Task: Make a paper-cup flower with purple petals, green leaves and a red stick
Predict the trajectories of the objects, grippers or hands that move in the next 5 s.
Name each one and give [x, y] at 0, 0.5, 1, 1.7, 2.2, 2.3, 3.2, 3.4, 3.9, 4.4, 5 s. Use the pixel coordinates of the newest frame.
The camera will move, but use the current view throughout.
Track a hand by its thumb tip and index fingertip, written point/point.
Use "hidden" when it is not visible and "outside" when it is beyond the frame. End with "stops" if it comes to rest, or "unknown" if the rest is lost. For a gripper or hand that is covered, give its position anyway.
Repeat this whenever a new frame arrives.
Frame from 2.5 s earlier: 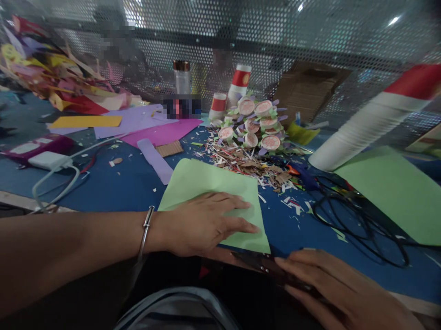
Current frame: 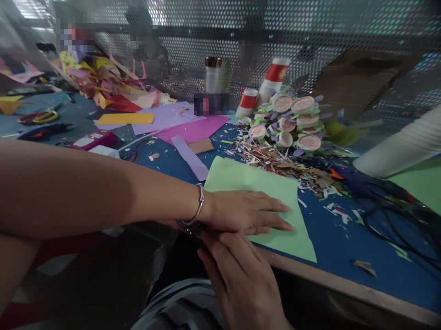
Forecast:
dark-handled scissors: [193, 232] [190, 247] hidden hidden hidden hidden [323, 169] stops
light green paper strip: hidden hidden hidden [258, 163] [249, 162] [253, 163] [276, 151] [279, 155] [282, 163] [284, 168] [284, 174]
left hand: [273, 233]/[291, 229] [272, 233]/[287, 227] [274, 257]/[263, 228] [271, 147]/[266, 150] [248, 140]/[249, 142] [251, 142]/[252, 143] [282, 165]/[277, 168] [284, 170]/[279, 173] [283, 175]/[279, 182] [281, 187]/[278, 192] [292, 175]/[276, 184]
right hand: [209, 249]/[199, 236] [220, 271]/[209, 263] unknown

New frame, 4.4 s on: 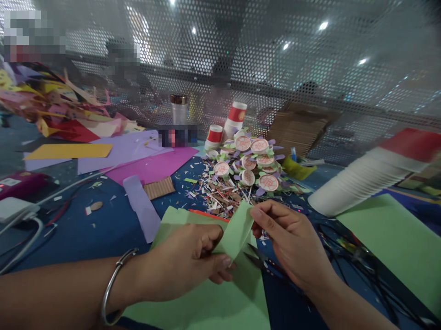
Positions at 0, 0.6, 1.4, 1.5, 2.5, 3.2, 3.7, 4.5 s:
light green paper strip: [236, 234] [235, 245] [225, 218] [227, 218] [233, 228] [231, 230] [233, 228] [224, 233]
left hand: [234, 260]/[231, 266] [240, 252]/[227, 257] [228, 216]/[220, 228] [229, 218]/[222, 231] [227, 230]/[227, 250] [231, 246]/[232, 251] [234, 240]/[224, 244] [232, 229]/[231, 227]
right hand: [251, 209]/[252, 222] [246, 212]/[248, 231] [232, 234]/[229, 237] [232, 231]/[232, 240] [233, 228]/[241, 227] [230, 233]/[231, 227] [245, 222]/[243, 226] [234, 238]/[228, 238]

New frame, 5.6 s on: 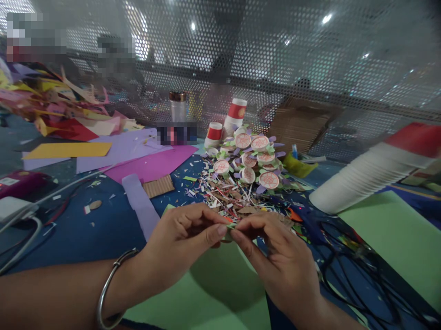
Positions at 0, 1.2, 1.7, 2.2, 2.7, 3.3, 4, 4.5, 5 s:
dark-handled scissors: [263, 263] [263, 263] [263, 263] [263, 263] [263, 263] [263, 263] [273, 277] [273, 274] [259, 258]
light green paper strip: [229, 230] [227, 236] [222, 244] [219, 255] [225, 251] [219, 227] [215, 220] stops
left hand: [233, 229]/[230, 232] [238, 243]/[230, 251] [248, 262]/[222, 265] [225, 278]/[222, 280] [243, 253]/[222, 272] [231, 233]/[213, 228] [224, 224]/[214, 215] [221, 211]/[212, 216] [222, 213]/[211, 219]
right hand: [236, 231]/[237, 236] [234, 233]/[236, 252] [232, 242]/[234, 257] [223, 247]/[224, 260] [228, 238]/[230, 251] [251, 214]/[250, 220] [274, 276]/[267, 267] [276, 273]/[271, 276] [269, 259]/[272, 268]

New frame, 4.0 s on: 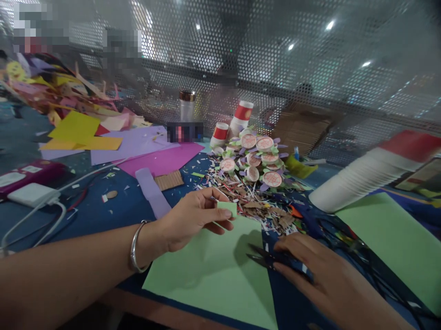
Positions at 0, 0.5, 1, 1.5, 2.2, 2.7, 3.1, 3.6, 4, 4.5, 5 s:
dark-handled scissors: [277, 261] [278, 259] [267, 243] [244, 222] [249, 216] [251, 220] [249, 219] [247, 219] [249, 220] stops
light green paper strip: [227, 210] [229, 208] [229, 208] [226, 199] [233, 213] [236, 219] [237, 221] [236, 220] [237, 221] stops
left hand: [236, 213]/[226, 205] [233, 202]/[223, 206] [234, 203]/[224, 208] [229, 194]/[221, 198] [242, 208]/[229, 213] [246, 214]/[232, 218] [246, 214]/[232, 220] [248, 215]/[232, 221] [248, 215]/[231, 220] [248, 215]/[233, 220] [244, 215]/[232, 221]
right hand: [277, 262]/[271, 255] [279, 259]/[275, 262] [274, 245]/[276, 254] [240, 212]/[238, 222] [245, 220]/[241, 220] [245, 224]/[242, 225] [246, 224]/[246, 231] [244, 224]/[242, 230] [245, 224]/[245, 232] [247, 224]/[247, 234] [250, 223]/[247, 238]

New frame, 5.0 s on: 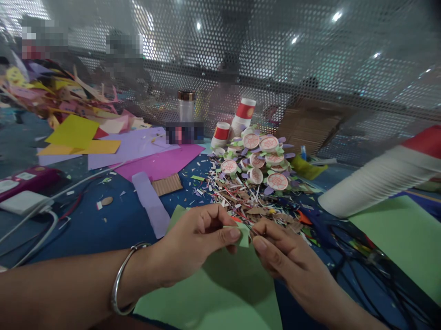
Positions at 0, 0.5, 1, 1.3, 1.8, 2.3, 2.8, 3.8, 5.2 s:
light green paper strip: [240, 235] [241, 231] [238, 232] [237, 226] [237, 231] [238, 232] [236, 234] [231, 215] [227, 207]
left hand: [246, 228]/[233, 234] [248, 226]/[235, 230] [248, 239]/[233, 235] [248, 233]/[237, 230] [251, 241]/[241, 237] [253, 243]/[237, 238] [247, 250]/[238, 249] [237, 217]/[228, 213] [229, 209]/[223, 206]
right hand: [253, 236]/[250, 253] [245, 236]/[246, 240] [253, 232]/[251, 239] [249, 239]/[247, 243] [246, 241]/[250, 252] [252, 236]/[259, 259] [246, 234]/[247, 242] [263, 228]/[250, 241] [256, 231]/[246, 253]

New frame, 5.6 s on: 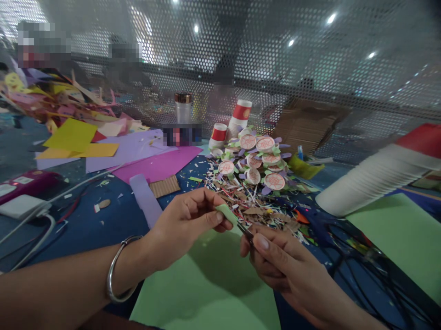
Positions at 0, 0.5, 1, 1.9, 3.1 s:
light green paper strip: [227, 214] [230, 223] [238, 235] [224, 209] [233, 226]
left hand: [229, 213]/[225, 213] [237, 222]/[228, 222] [242, 232]/[233, 231] [227, 211]/[219, 206] [235, 230]/[228, 228]
right hand: [252, 234]/[243, 256] [251, 235]/[243, 261] [259, 229]/[255, 258] [254, 232]/[253, 260] [252, 234]/[250, 265]

